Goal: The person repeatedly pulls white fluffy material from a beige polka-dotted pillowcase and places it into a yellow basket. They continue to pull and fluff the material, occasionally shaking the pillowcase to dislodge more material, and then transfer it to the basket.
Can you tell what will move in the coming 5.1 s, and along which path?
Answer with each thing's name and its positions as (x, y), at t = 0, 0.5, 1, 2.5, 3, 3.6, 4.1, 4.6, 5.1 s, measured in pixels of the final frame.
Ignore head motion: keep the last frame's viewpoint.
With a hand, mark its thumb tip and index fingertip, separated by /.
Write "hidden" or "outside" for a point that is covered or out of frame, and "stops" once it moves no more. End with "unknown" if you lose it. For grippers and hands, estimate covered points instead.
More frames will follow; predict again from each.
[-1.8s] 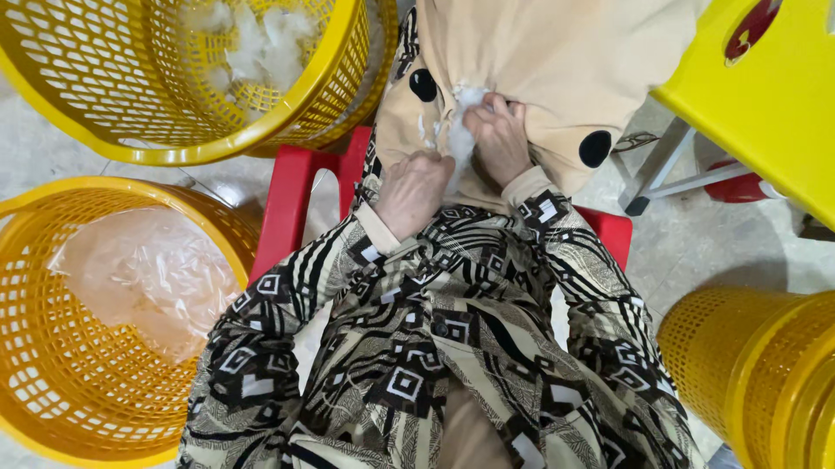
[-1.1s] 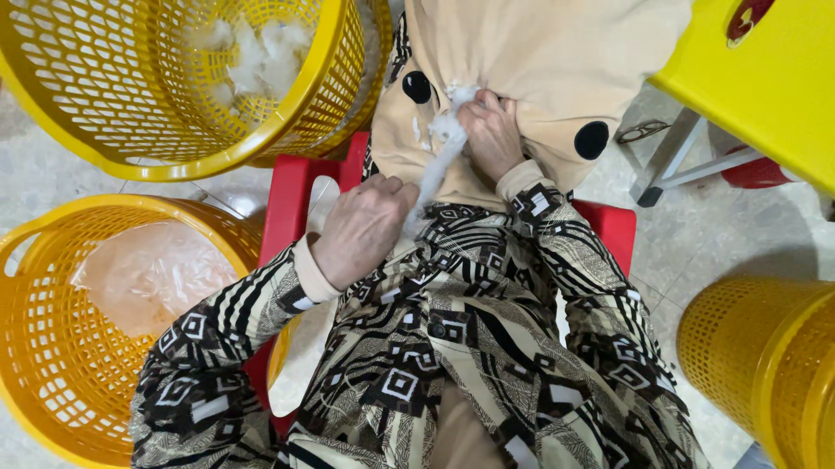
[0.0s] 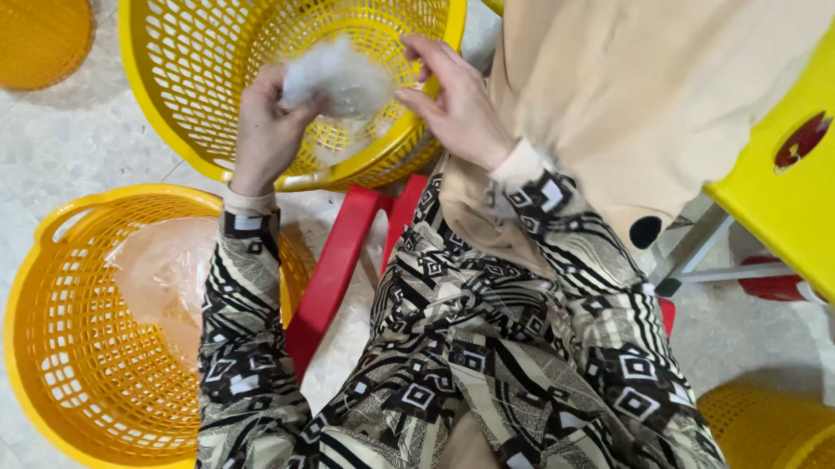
clump of white stuffing: (335, 81) (336, 75) (281, 72) (335, 72) (308, 73) (347, 87) (278, 90) (189, 158) (158, 95)
left hand: (323, 98)/(319, 75) (331, 112)/(315, 111) (282, 86)/(283, 86) (287, 85)/(279, 74) (283, 87)/(274, 76) (336, 104)/(331, 51) (251, 88)/(277, 80) (52, 154)/(123, 132) (75, 122)/(93, 87)
right hand: (409, 95)/(411, 51) outside (371, 35)/outside (391, 64)/(384, 27) (363, 96)/(348, 32) (350, 113)/(347, 102) (324, 102)/(308, 101) (359, 98)/(358, 100) (367, 96)/(369, 90)

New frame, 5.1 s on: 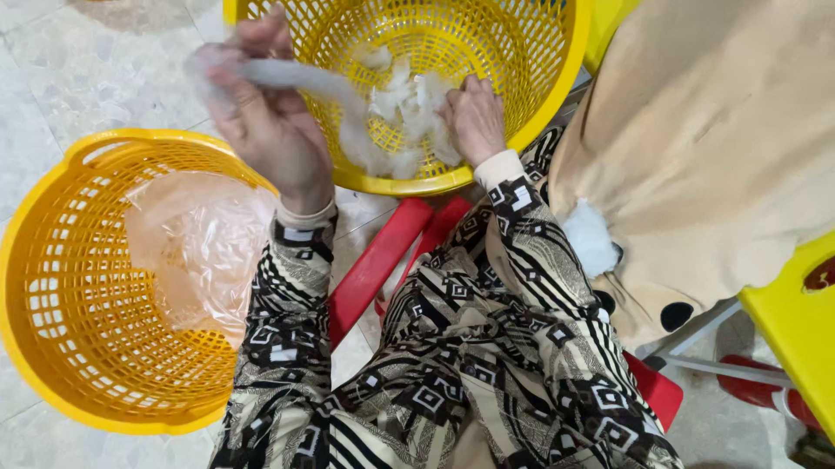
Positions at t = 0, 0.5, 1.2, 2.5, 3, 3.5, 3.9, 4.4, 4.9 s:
beige polka-dotted pillowcase: (685, 150) (685, 150) (685, 150) (661, 222) (649, 218) (633, 210) (634, 207) (631, 205) (618, 201)
clump of white stuffing: (294, 78) (362, 79) (300, 150) hidden hidden hidden hidden hidden hidden
clump of white stuffing: (590, 238) (590, 238) (590, 238) (595, 239) (591, 233) (573, 241) (578, 241) (574, 247) (580, 259)
left hand: (213, 86)/(238, 56) (304, 50)/(326, 27) (204, 146)/(255, 141) (562, 238)/(571, 197) (539, 221)/(563, 212) (523, 215)/(541, 208) (522, 213)/(540, 205) (541, 260)/(570, 218) (527, 206)/(540, 197)
right hand: (445, 113)/(447, 107) (401, 110)/(393, 71) (447, 83)/(450, 78) (594, 249)/(596, 240) (581, 246)/(610, 229) (584, 261)/(583, 261) (591, 269)/(593, 255) (552, 263)/(574, 232) (590, 294)/(591, 287)

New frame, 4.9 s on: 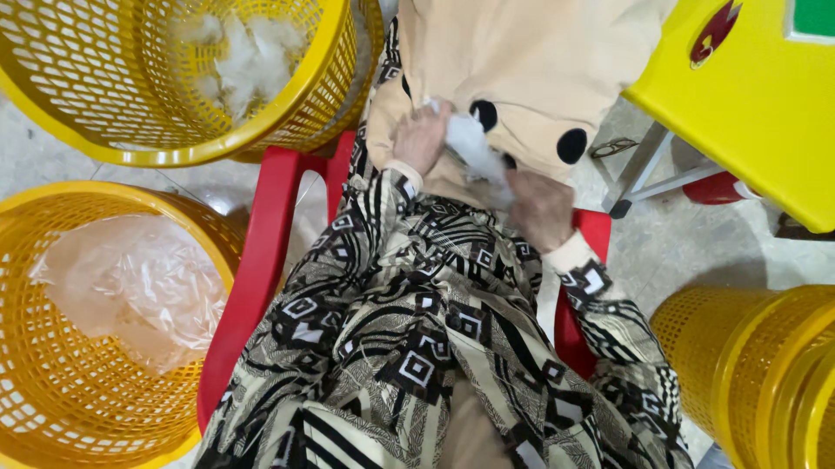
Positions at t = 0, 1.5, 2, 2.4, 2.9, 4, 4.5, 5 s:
beige polka-dotted pillowcase: (515, 78) outside stops
clump of white stuffing: (478, 154) (427, 72) (207, 73) (211, 34) (227, 60) (262, 71) (213, 60) (226, 66)
left hand: (433, 124)/(441, 109) (377, 94)/(378, 47) (169, 38)/(168, 41) outside (217, 45)/(202, 33) (237, 57)/(208, 39) (102, 36)/(114, 50) (45, 54)/outside
right hand: (516, 183)/(514, 176) (466, 60)/(461, 17) (256, 49)/(242, 31) (290, 19)/outside (249, 34)/(237, 6) (291, 57)/(286, 48) (285, 64)/(268, 48) (282, 53)/(278, 47)

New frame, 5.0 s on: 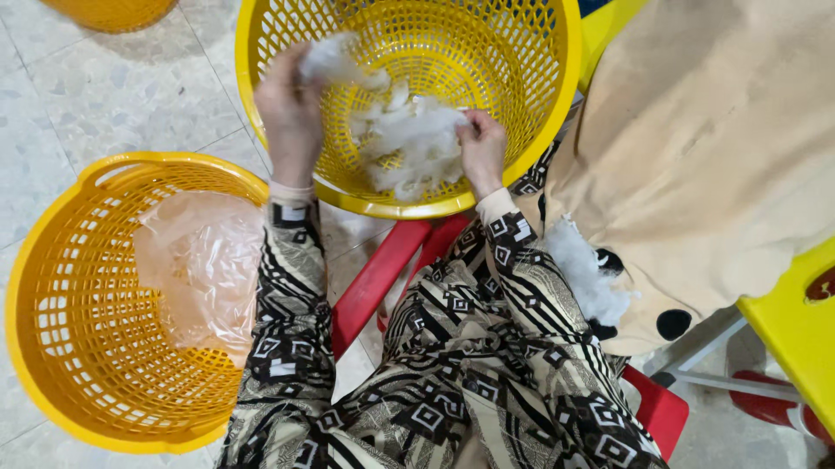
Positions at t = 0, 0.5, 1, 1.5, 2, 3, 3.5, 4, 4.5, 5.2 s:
beige polka-dotted pillowcase: (691, 156) (691, 156) (691, 156) (691, 156) (651, 233) (643, 235) (650, 241) (634, 243) (635, 244) (638, 233)
clump of white stuffing: (424, 126) (452, 146) (442, 157) hidden hidden hidden hidden hidden hidden hidden
clump of white stuffing: (584, 274) (584, 274) (584, 274) (584, 274) (610, 229) (531, 224) (551, 251) (546, 256) (547, 244) (464, 216)
left hand: (325, 79)/(306, 48) (426, 162)/(411, 167) (410, 154)/(397, 92) (555, 233)/(580, 188) (592, 247)/(600, 239) (527, 167)/(523, 172) (531, 231)/(570, 203) (542, 255)/(538, 245) (538, 265)/(513, 269) (445, 186)/(439, 215)
right hand: (458, 127)/(457, 122) (477, 136)/(474, 123) (507, 177)/(512, 106) (565, 317)/(608, 271) (583, 268)/(643, 244) (555, 299)/(576, 299) (557, 298)/(586, 285) (534, 248)/(542, 237) (539, 240)/(541, 236) (559, 237)/(573, 221)

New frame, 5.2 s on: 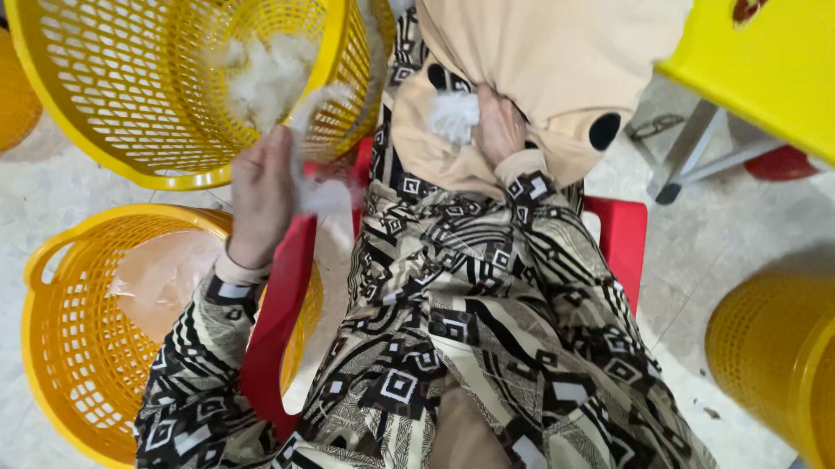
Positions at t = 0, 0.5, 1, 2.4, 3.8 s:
beige polka-dotted pillowcase: (541, 72) outside outside outside (527, 51)
clump of white stuffing: (311, 156) (221, 89) (249, 48) hidden hidden
left hand: (282, 138)/(302, 169) (201, 96)/(207, 69) (115, 93)/(119, 94) (206, 109)/(117, 58) (472, 124)/(472, 111)
right hand: (475, 121)/(479, 97) (339, 113)/(337, 64) (221, 26)/(227, 31) outside (485, 125)/(485, 107)

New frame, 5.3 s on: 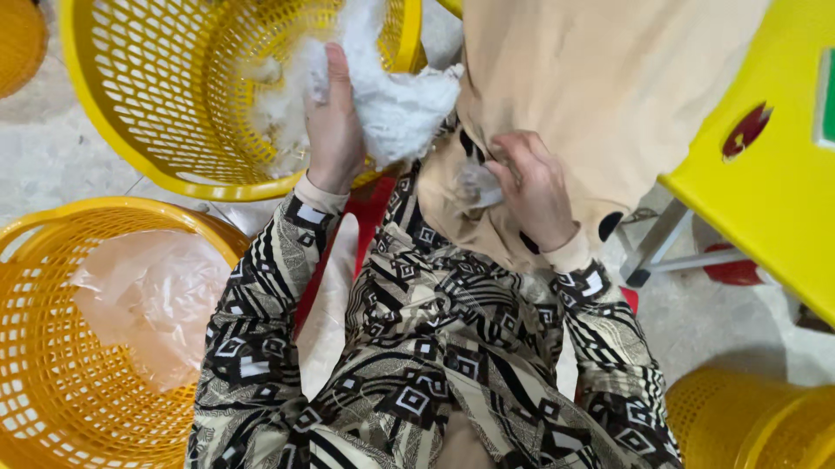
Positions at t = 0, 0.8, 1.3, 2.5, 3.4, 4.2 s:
beige polka-dotted pillowcase: (587, 104) outside stops
clump of white stuffing: (389, 98) (311, 60) (203, 36) (264, 71) (366, 31) (355, 53)
left hand: (332, 54)/(351, 42) (291, 52)/(290, 49) (193, 23)/(193, 34) (195, 51)/(218, 83) (233, 58)/(185, 39) (351, 102)/(340, 82)
right hand: (486, 168)/(493, 135) (323, 90)/(330, 94) (355, 43)/(360, 48) (310, 87)/(315, 84) (386, 63)/(391, 63) (352, 76)/(358, 86)

